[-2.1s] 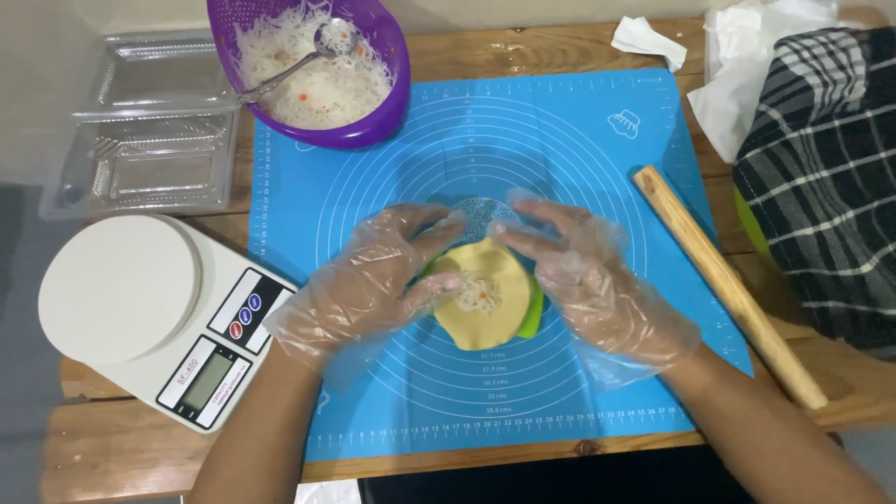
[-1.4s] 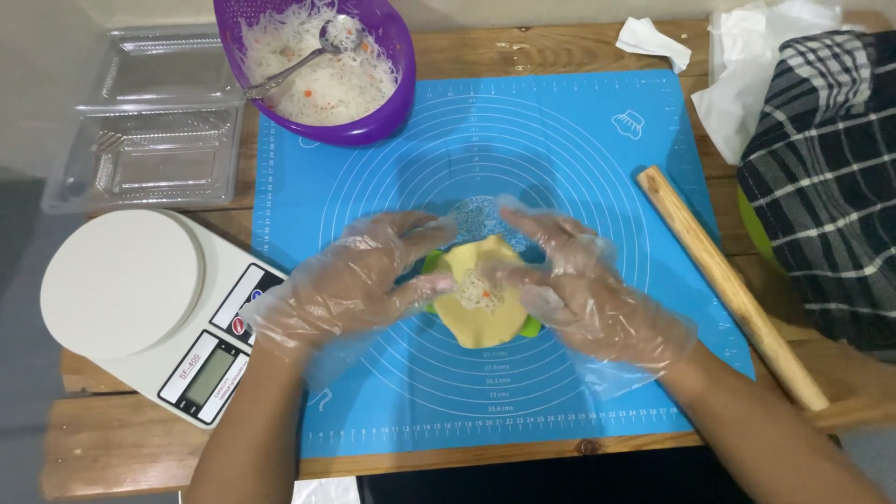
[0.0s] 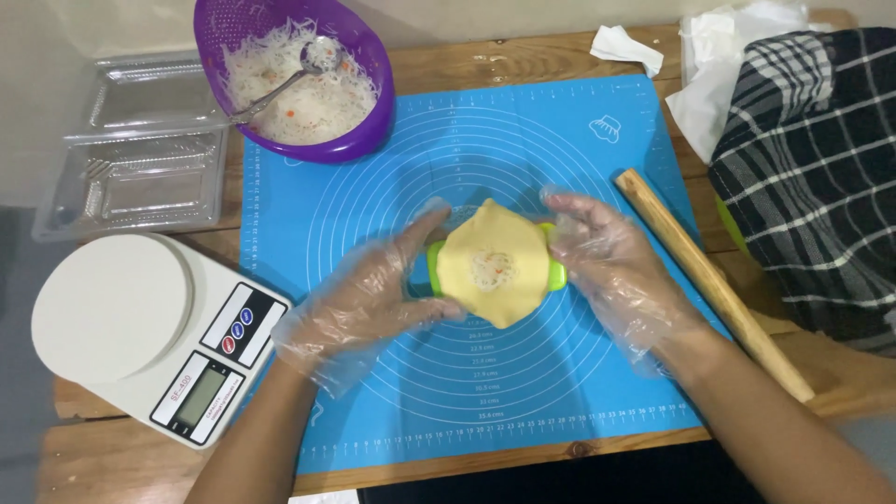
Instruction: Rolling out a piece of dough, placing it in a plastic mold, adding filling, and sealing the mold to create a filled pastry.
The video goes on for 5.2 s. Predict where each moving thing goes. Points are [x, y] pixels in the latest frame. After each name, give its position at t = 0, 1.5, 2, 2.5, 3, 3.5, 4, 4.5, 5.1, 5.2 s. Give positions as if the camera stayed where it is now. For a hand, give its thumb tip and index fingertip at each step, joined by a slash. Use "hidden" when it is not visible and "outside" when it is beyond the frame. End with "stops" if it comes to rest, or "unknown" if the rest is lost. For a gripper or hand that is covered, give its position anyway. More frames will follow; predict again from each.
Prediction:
green plastic pastry mold: [496, 263] [484, 276] [479, 281] [482, 285] [483, 258] [479, 250] [480, 247] [483, 249] [504, 251] [511, 237]
filled dough pastry: [493, 265] [487, 278] [482, 283] [485, 287] [483, 259] [480, 253] [483, 250] [484, 252] [507, 250] [514, 236]
left hand: [471, 312]/[456, 211] [463, 239]/[464, 242] [446, 243]/[454, 260] [459, 245]/[465, 266] [448, 239]/[454, 236] [442, 234]/[448, 231] [442, 230]/[449, 234] [445, 229]/[453, 230] [442, 223]/[447, 208] [455, 230]/[458, 211]
right hand: [545, 248]/[547, 197] [533, 260]/[519, 231] [526, 262]/[507, 233] [527, 253]/[514, 236] [513, 274]/[511, 221] [512, 272]/[506, 215] [510, 271]/[502, 218] [558, 223]/[529, 209] [549, 215]/[547, 216] [554, 209]/[555, 214]

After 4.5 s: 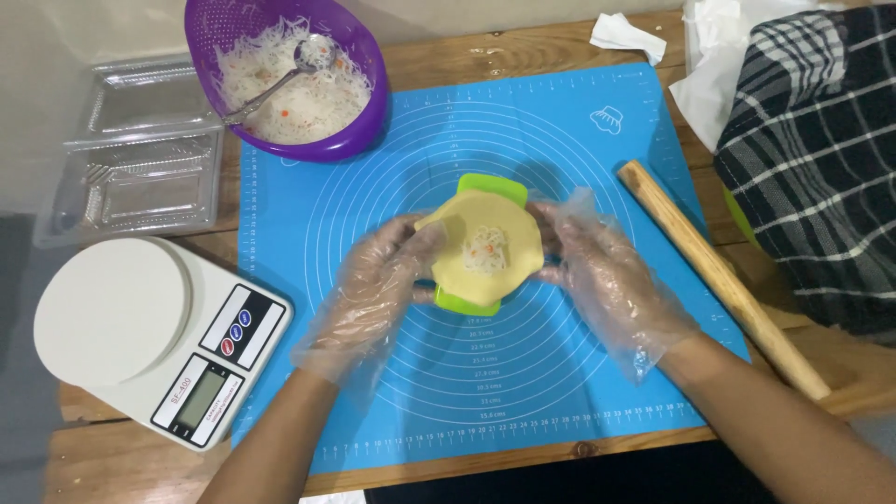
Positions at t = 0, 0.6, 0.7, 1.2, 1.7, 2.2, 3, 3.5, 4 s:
green plastic pastry mold: [480, 245] [503, 247] [509, 232] [502, 234] [488, 242] [488, 238] [491, 245] [480, 252] [476, 249]
filled dough pastry: [482, 248] [505, 246] [512, 231] [502, 234] [490, 236] [485, 230] [465, 218] [465, 223] [464, 230]
left hand: [440, 225]/[450, 226] [436, 219]/[444, 204] [450, 226]/[454, 207] [471, 254]/[450, 210] [474, 260]/[443, 207] [488, 277]/[424, 190] [518, 272]/[481, 219] [522, 282]/[490, 239] [505, 269]/[487, 247]
right hand: [557, 217]/[528, 204] [548, 209]/[546, 211] [554, 203]/[555, 208] [534, 222]/[547, 216] [509, 250]/[520, 227] [482, 277]/[506, 222] [514, 259]/[490, 213] [502, 169]/[479, 216] [495, 165]/[479, 215]

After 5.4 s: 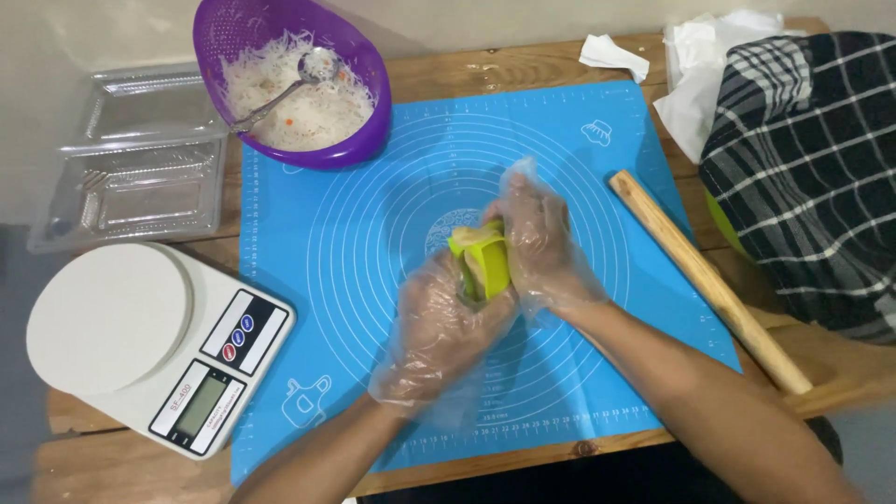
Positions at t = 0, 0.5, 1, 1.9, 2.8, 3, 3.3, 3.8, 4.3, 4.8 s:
green plastic pastry mold: [483, 260] [492, 268] [496, 278] [457, 257] [440, 236] [408, 222] [399, 225] [409, 222] [406, 229] [428, 229]
filled dough pastry: [477, 245] [484, 265] [495, 276] hidden hidden hidden hidden hidden hidden hidden
strip of excess dough: hidden hidden hidden hidden [514, 215] [485, 251] [473, 314] [473, 222] [462, 284] [595, 224]
left hand: [528, 285]/[503, 269] [531, 294]/[501, 282] [533, 302]/[502, 303] [473, 273]/[455, 235] [473, 245]/[433, 202] [428, 215]/[397, 190] [410, 202]/[398, 186] [433, 212]/[411, 189] [421, 205]/[409, 187] [448, 235]/[418, 201]
right hand: [513, 193]/[491, 225] [514, 188]/[484, 237] [505, 199]/[484, 256] [470, 243]/[470, 212] [530, 194]/[496, 175] [510, 247]/[459, 230] [490, 324]/[440, 308] [458, 256]/[450, 239] [449, 305]/[460, 303] [617, 254]/[607, 221]

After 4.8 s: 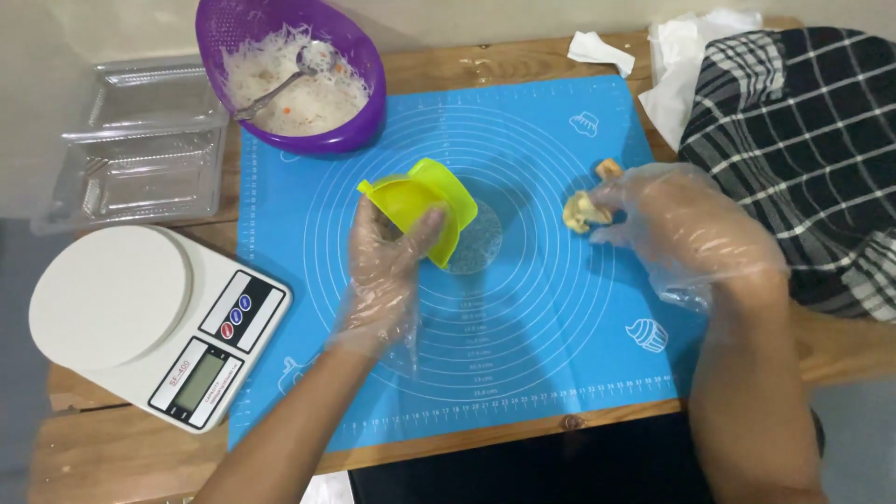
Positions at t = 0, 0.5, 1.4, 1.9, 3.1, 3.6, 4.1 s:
green plastic pastry mold: [421, 209] [498, 251] [483, 244] [439, 206] [439, 211] [475, 213] [461, 214]
filled dough pastry: hidden hidden hidden hidden [459, 193] [491, 215] [494, 199]
strip of excess dough: [582, 211] [590, 193] stops
left hand: [439, 212]/[411, 184] [534, 285]/[495, 229] [524, 273]/[491, 242] [449, 202]/[428, 175] [436, 205]/[437, 164] [494, 265]/[511, 247] [484, 231]/[432, 174]
right hand: [603, 240]/[594, 209] [527, 176]/[492, 222] [493, 204]/[502, 231] [460, 201]/[468, 183] [458, 213]/[468, 180] [472, 204]/[481, 185] [493, 185]/[486, 184]

